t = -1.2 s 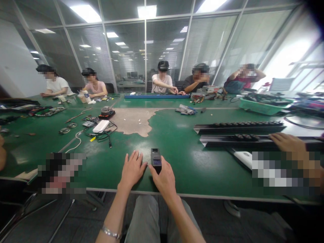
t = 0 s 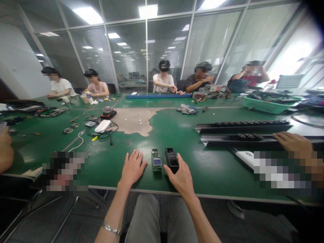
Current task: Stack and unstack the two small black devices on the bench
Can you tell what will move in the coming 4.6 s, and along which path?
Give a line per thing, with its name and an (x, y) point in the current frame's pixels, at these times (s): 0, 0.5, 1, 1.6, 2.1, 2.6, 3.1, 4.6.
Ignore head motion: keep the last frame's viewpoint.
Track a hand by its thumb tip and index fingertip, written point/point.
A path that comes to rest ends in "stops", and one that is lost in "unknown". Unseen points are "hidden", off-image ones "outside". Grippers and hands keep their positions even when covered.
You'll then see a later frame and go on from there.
black plastic device casing: (172, 159) (172, 159) (173, 158) (156, 155) (156, 159) (156, 159) (156, 160) (169, 154)
right hand: (167, 165)/(179, 154) (168, 166)/(179, 154) (169, 162)/(178, 154) (153, 160)/(163, 150) (152, 164)/(163, 153) (152, 167)/(162, 154) (153, 167)/(161, 156) (165, 161)/(175, 150)

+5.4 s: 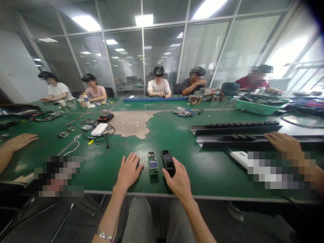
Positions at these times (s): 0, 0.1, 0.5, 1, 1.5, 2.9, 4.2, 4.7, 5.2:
black plastic device casing: (168, 162) (168, 162) (167, 162) (167, 162) (168, 161) (151, 162) (152, 163) (151, 165) (156, 164)
right hand: (165, 169)/(174, 158) (164, 169)/(176, 156) (164, 169)/(174, 157) (164, 169)/(174, 157) (165, 167)/(174, 157) (148, 168)/(156, 157) (147, 171)/(160, 159) (148, 172)/(156, 161) (153, 173)/(164, 159)

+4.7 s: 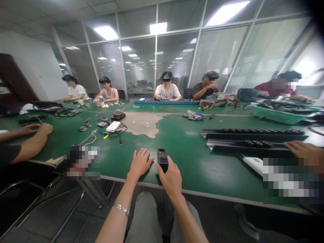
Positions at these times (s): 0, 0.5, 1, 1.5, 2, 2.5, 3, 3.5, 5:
black plastic device casing: (163, 159) (168, 157) (179, 160) (180, 162) (179, 160) (180, 160) (164, 153) (162, 157) (163, 158)
left hand: (153, 159)/(151, 153) (152, 161)/(151, 156) (153, 160)/(151, 155) (163, 175)/(157, 157) (166, 172)/(160, 156) (157, 160)/(155, 152) (152, 156)/(150, 149) (146, 156)/(145, 150) (148, 158)/(146, 152)
right hand: (159, 164)/(168, 156) (166, 164)/(175, 154) (177, 163)/(185, 156) (175, 167)/(188, 157) (177, 167)/(186, 157) (177, 164)/(187, 157) (161, 158)/(171, 149) (160, 164)/(168, 154) (159, 165)/(169, 155)

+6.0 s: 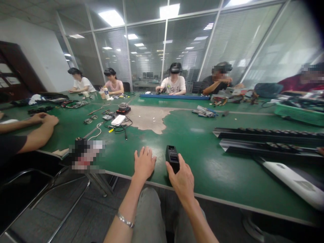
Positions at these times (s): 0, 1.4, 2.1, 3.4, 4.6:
black plastic device casing: (173, 158) (190, 160) (190, 161) (191, 160) (172, 158)
right hand: (169, 163)/(180, 154) (186, 166)/(201, 156) (187, 166)/(198, 156) (188, 164)/(199, 157) (168, 164)/(179, 154)

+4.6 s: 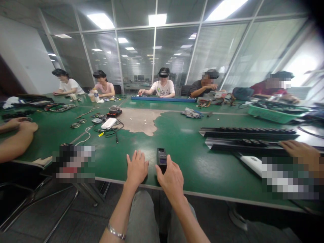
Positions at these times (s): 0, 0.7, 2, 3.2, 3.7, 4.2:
black plastic device casing: (162, 159) (162, 159) (163, 159) (177, 161) stops
right hand: (158, 165)/(169, 155) (173, 161)/(172, 157) (158, 165)/(170, 157) (173, 166)/(181, 159) (174, 166)/(185, 157) (175, 167)/(185, 159)

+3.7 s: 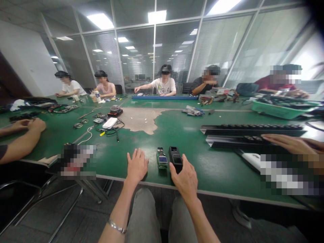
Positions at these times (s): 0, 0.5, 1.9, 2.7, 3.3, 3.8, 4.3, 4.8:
black plastic device casing: (176, 158) (176, 159) (165, 151) (162, 156) (162, 155) stops
right hand: (173, 164)/(184, 155) (174, 164)/(183, 156) (164, 157)/(174, 149) (159, 162)/(169, 153) (158, 161)/(167, 151) (158, 160)/(170, 150) (157, 160)/(171, 151) (159, 157)/(165, 152)

